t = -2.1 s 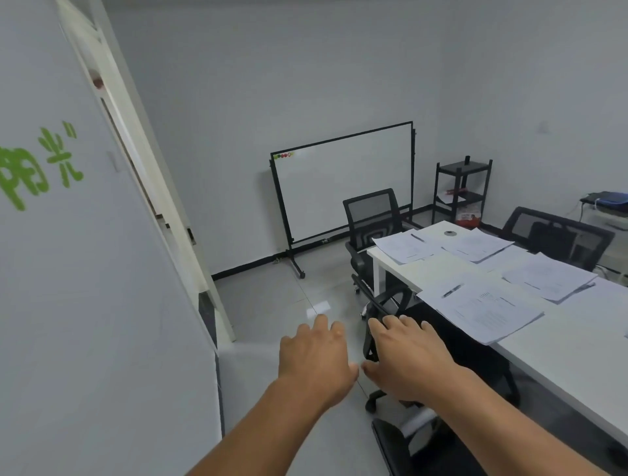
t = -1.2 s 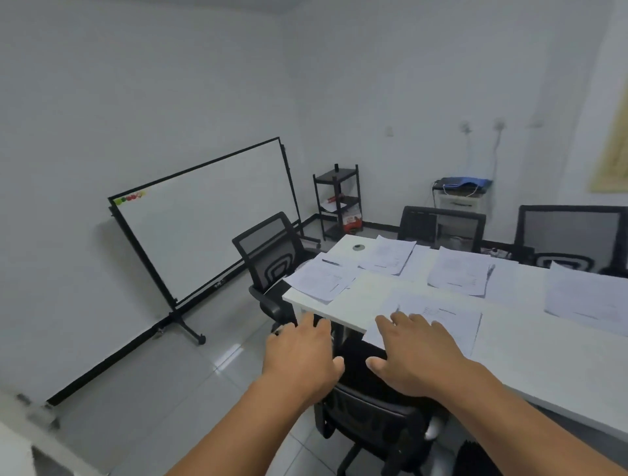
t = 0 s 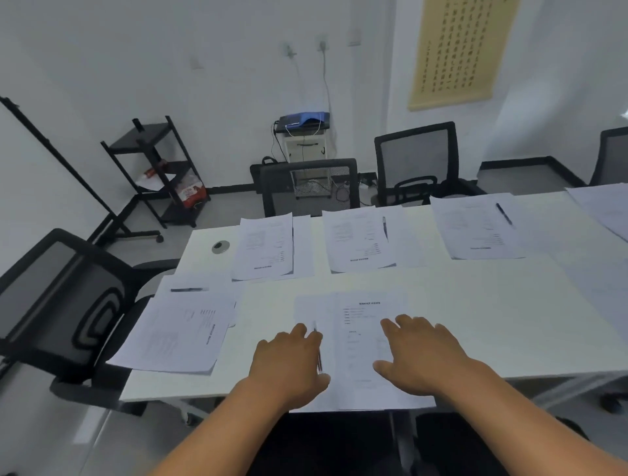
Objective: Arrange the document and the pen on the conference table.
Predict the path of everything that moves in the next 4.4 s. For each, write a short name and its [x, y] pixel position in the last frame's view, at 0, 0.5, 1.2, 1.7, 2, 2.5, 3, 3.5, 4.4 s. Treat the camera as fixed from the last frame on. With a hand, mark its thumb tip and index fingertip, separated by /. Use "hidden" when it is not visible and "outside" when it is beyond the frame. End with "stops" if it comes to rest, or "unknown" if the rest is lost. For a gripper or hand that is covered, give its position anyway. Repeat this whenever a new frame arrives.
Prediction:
stapled printed document: [375, 343] [375, 343] [378, 344] [378, 344] [386, 343] [392, 343] [393, 343] [386, 340] hidden
blank white sheet: [316, 314] [316, 314] [312, 338] [314, 335] [320, 335] [324, 339] [324, 340] [323, 338] hidden
left hand: [327, 370]/[317, 336] [322, 375]/[320, 338] [323, 376]/[327, 336] [325, 375]/[330, 334] [329, 376]/[333, 336] [332, 377]/[335, 340] [330, 376]/[335, 340] [327, 369]/[328, 320] [73, 318]/[42, 265]
right hand: [376, 356]/[386, 321] [355, 366]/[364, 333] [349, 374]/[349, 326] [354, 375]/[352, 327] [361, 374]/[359, 327] [368, 373]/[364, 326] [368, 373]/[363, 326] [348, 361]/[351, 316] [83, 316]/[99, 248]

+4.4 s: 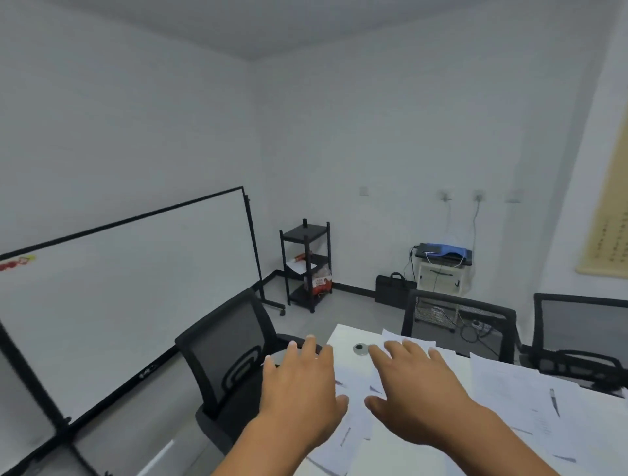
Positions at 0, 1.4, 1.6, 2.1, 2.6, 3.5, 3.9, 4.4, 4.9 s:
stapled printed document: [341, 440] [341, 440] [341, 440] [341, 440] [341, 440] [341, 440] [341, 440] [308, 428] [309, 432]
blank white sheet: [353, 388] [353, 388] [353, 388] [353, 388] [353, 388] [353, 388] [353, 388] [335, 380] [335, 384]
black and clear pen: [339, 384] [339, 384] [339, 384] [339, 384] [339, 384] [339, 384] [333, 382] [326, 380] [330, 385]
left hand: [348, 388]/[331, 340] [90, 285]/[94, 259] [114, 270]/[119, 249] [161, 253]/[175, 236] [211, 263]/[230, 251] [284, 312]/[307, 310] [301, 347]/[323, 354] [308, 375]/[336, 390] [306, 379]/[333, 395]
right hand: [362, 391]/[367, 342] [96, 283]/[123, 264] [121, 265]/[145, 250] [164, 250]/[183, 246] [216, 264]/[238, 261] [277, 327]/[294, 340] [297, 357]/[307, 372] [306, 390]/[331, 403] [303, 398]/[331, 407]

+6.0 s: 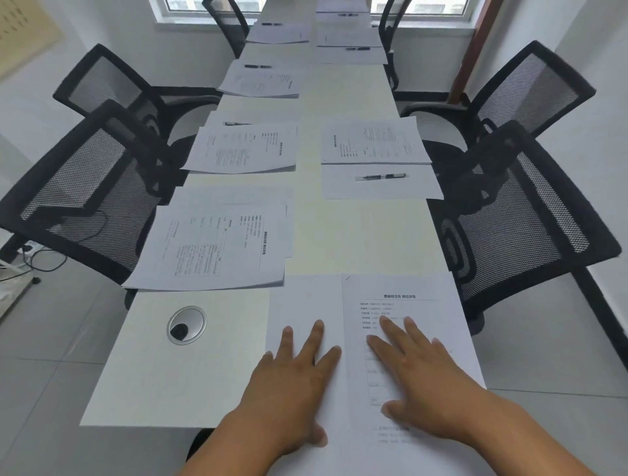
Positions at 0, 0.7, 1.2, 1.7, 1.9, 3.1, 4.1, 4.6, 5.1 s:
stapled printed document: [412, 365] [410, 374] [380, 377] stops
blank white sheet: [304, 353] [304, 365] [302, 372] stops
left hand: [322, 433]/[338, 342] [329, 425]/[333, 327] [262, 444]/[243, 288] unknown
right hand: [384, 400]/[369, 330] [364, 394]/[361, 325] [290, 439]/[309, 284] unknown

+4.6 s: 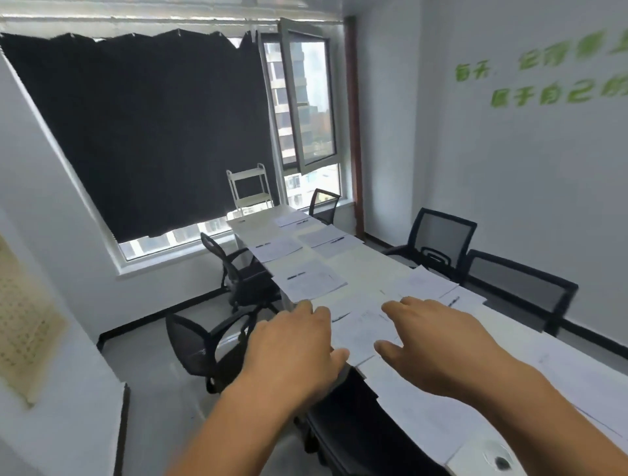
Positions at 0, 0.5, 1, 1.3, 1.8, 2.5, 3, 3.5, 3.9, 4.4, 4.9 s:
stapled printed document: [427, 414] [427, 414] [427, 414] [427, 414] [433, 406] [459, 432] [470, 443] [467, 438] [464, 434] [462, 429] [454, 406]
blank white sheet: [394, 370] [394, 370] [394, 370] [394, 370] [405, 365] [415, 385] [416, 395] [415, 393] [415, 392] [414, 389] [413, 377]
black and clear pen: hidden hidden [400, 363] [400, 363] [400, 376] [418, 383] [417, 392] stops
left hand: [349, 345]/[327, 321] [399, 305]/[389, 292] [417, 312]/[422, 301] [399, 362]/[419, 352] [392, 389]/[429, 363] [401, 405]/[434, 376] [400, 412]/[433, 386] [402, 413]/[433, 387] [405, 414]/[434, 385] [407, 412]/[434, 380] [412, 389]/[430, 357]
right hand: [372, 335]/[380, 316] [441, 303]/[457, 299] [445, 324]/[459, 331] [426, 368]/[438, 372] [416, 400]/[442, 377] [434, 422]/[457, 391] [443, 436]/[467, 404] [444, 434]/[467, 403] [443, 432]/[464, 402] [442, 430]/[464, 399] [430, 393]/[453, 378]

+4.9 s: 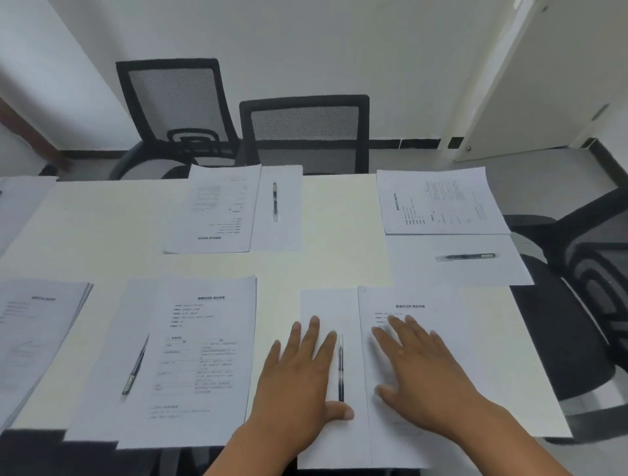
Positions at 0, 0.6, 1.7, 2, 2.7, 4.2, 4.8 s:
stapled printed document: [422, 373] [387, 336] stops
stapled printed document: [194, 360] [194, 360] [194, 360] [194, 360] [194, 360] [208, 352] [218, 351]
blank white sheet: [113, 361] [113, 361] [113, 361] [113, 361] [113, 361] [138, 356] [149, 354]
left hand: [356, 402]/[333, 321] [224, 294]/[152, 129] unknown
right hand: [376, 378]/[375, 320] [208, 273]/[213, 141] unknown

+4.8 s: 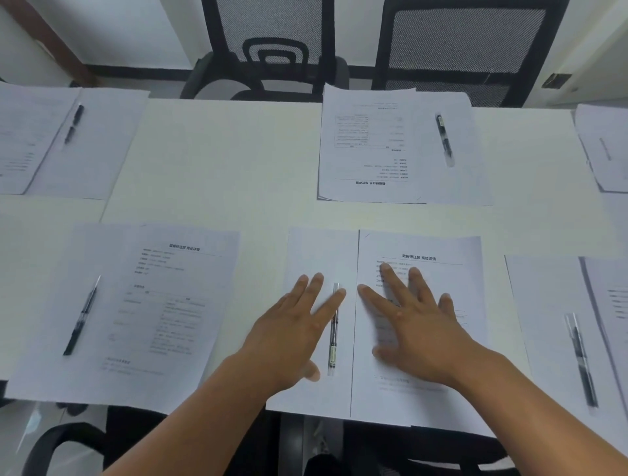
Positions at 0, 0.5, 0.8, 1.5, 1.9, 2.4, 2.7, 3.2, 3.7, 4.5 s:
stapled printed document: [422, 327] [430, 340] [428, 338] [428, 336] [429, 339] outside stops
blank white sheet: [316, 320] [318, 326] [317, 326] [318, 326] [318, 325] [330, 356] stops
left hand: [320, 363]/[344, 281] [323, 370]/[347, 286] [324, 371]/[348, 287] [322, 371]/[347, 288] [325, 361]/[337, 276] [303, 301]/[261, 182] unknown
right hand: [375, 346]/[364, 282] [384, 360]/[371, 294] [383, 359]/[371, 293] [383, 354]/[370, 290] [378, 355]/[376, 285] [318, 314]/[330, 219] unknown

